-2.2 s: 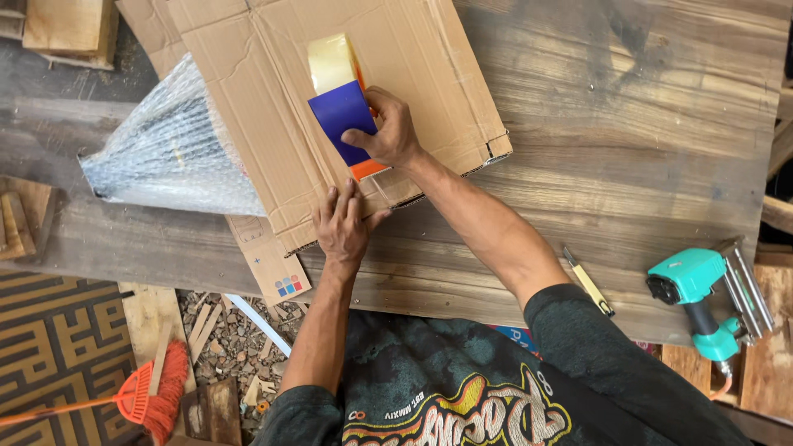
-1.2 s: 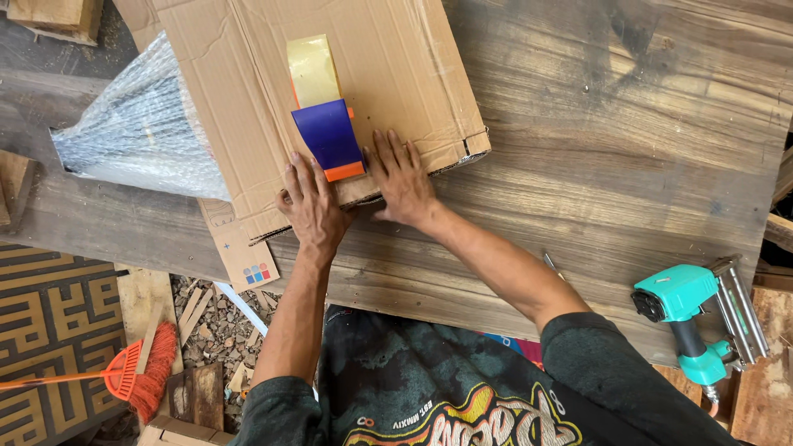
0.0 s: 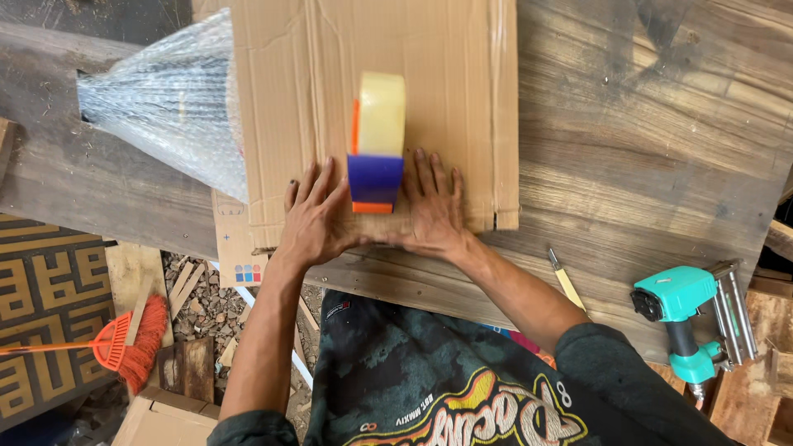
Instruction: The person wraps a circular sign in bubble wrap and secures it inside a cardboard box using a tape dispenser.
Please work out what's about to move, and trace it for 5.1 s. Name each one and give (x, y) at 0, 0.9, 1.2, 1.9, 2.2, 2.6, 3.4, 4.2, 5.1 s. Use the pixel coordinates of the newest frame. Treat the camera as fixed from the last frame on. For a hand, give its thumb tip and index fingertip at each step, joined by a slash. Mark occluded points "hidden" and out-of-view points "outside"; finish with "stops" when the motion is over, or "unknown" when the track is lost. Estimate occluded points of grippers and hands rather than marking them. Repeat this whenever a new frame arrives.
blue and orange tape dispenser with tape roll: (377, 145) (368, 110) (351, 91) (348, 79) (356, 52) outside outside outside outside
flattened brown cardboard box: (375, 102) (375, 112) (375, 112) (366, 103) (365, 90) (359, 96) (350, 147) stops
bubble-wrapped circular sign: (174, 105) (174, 106) (174, 106) (168, 94) (170, 79) (163, 78) (158, 118) stops
left hand: (373, 247)/(348, 174) (361, 259)/(350, 185) (361, 257)/(348, 179) (335, 72)/(330, 39) (342, 73)/(342, 44) (343, 72)/(341, 48) (353, 156)/(335, 106) (371, 168)/(336, 63) (351, 87)/(341, 92)
right hand: (376, 242)/(400, 168) (352, 121)/(358, 109) (332, 113)/(342, 91) (330, 146)/(355, 115) (337, 130)/(359, 93) (343, 29)/(368, 14) (319, 85)/(351, 47) outside (291, 7)/outside

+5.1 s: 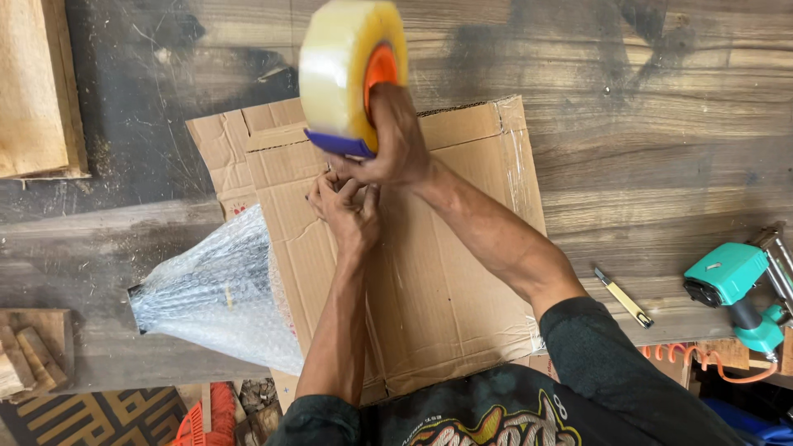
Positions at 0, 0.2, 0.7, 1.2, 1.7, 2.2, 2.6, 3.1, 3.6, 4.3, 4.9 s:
blue and orange tape dispenser with tape roll: (353, 81) (395, 82) (378, 137) stops
flattened brown cardboard box: (396, 248) (396, 248) (396, 248) (393, 223) (379, 153) (378, 158) (400, 138) (417, 113) (424, 101) (418, 103) (418, 108)
bubble-wrapped circular sign: (226, 295) (226, 295) (226, 295) (214, 261) (236, 276) (232, 287) (311, 299) (416, 276) (491, 224) (555, 198) (571, 191)
left hand: (375, 185)/(367, 191) (388, 199)/(372, 178) (381, 206)/(388, 179) (395, 170)/(369, 130) (360, 175)/(307, 142) (327, 192)/(280, 170) (374, 214)/(315, 190) (327, 188)/(270, 169) (386, 196)/(334, 197) (388, 225)/(386, 242) (360, 182)/(313, 190)
right hand: (330, 177)/(367, 129) (356, 151)/(379, 97) (402, 230)/(416, 190) (377, 305)/(385, 230) (399, 240)/(376, 164) (359, 340)/(357, 266) (441, 289)/(416, 236) (398, 296)/(424, 225) (435, 225)/(484, 167) (412, 238)/(423, 207) (425, 245)/(418, 225)

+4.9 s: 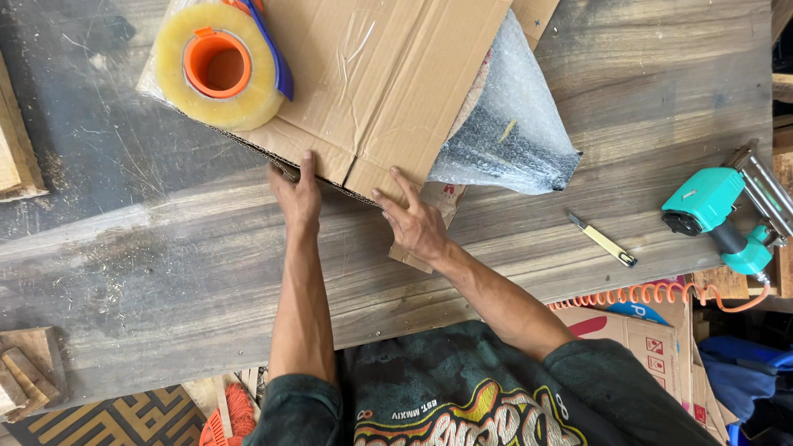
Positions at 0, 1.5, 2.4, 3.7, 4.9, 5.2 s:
blue and orange tape dispenser with tape roll: (223, 67) (346, 154) (429, 237) (448, 175) (520, 362) (522, 367)
flattened brown cardboard box: (347, 68) (368, 76) (362, 82) (350, 97) stops
bubble-wrapped circular sign: (508, 128) (562, 51) (565, 75) stops
left hand: (307, 155)/(266, 172) (409, 206)/(407, 211) (383, 199)/(392, 193) (432, 260)/(387, 203) (400, 238)/(396, 236) (411, 213)/(403, 204)
right hand: (385, 212)/(374, 192) (374, 156)/(380, 94) (412, 251)/(414, 222) (458, 227)/(426, 196) (414, 260)/(429, 192) (419, 261)/(427, 180)

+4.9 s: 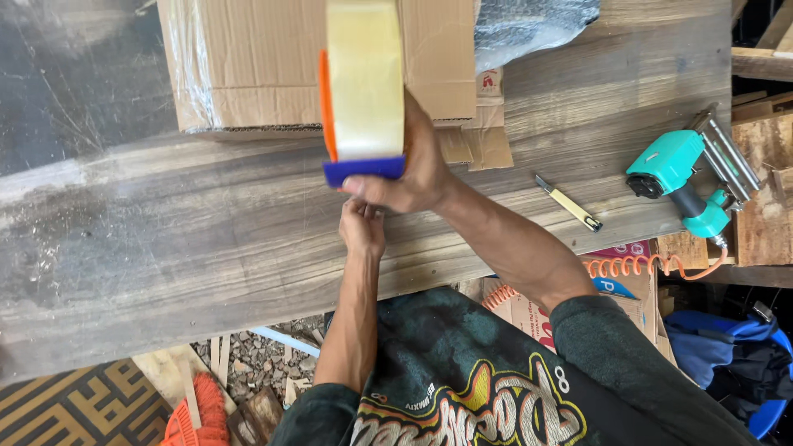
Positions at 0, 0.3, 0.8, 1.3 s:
blue and orange tape dispenser with tape roll: (364, 97) (365, 80) (341, 29) (356, 7)
left hand: (362, 197)/(358, 195) (373, 170)/(365, 161) (367, 152)/(357, 153) (359, 138)/(357, 138)
right hand: (351, 177)/(364, 95) (354, 174)/(361, 80) (336, 94)/(344, 2) (347, 72)/outside

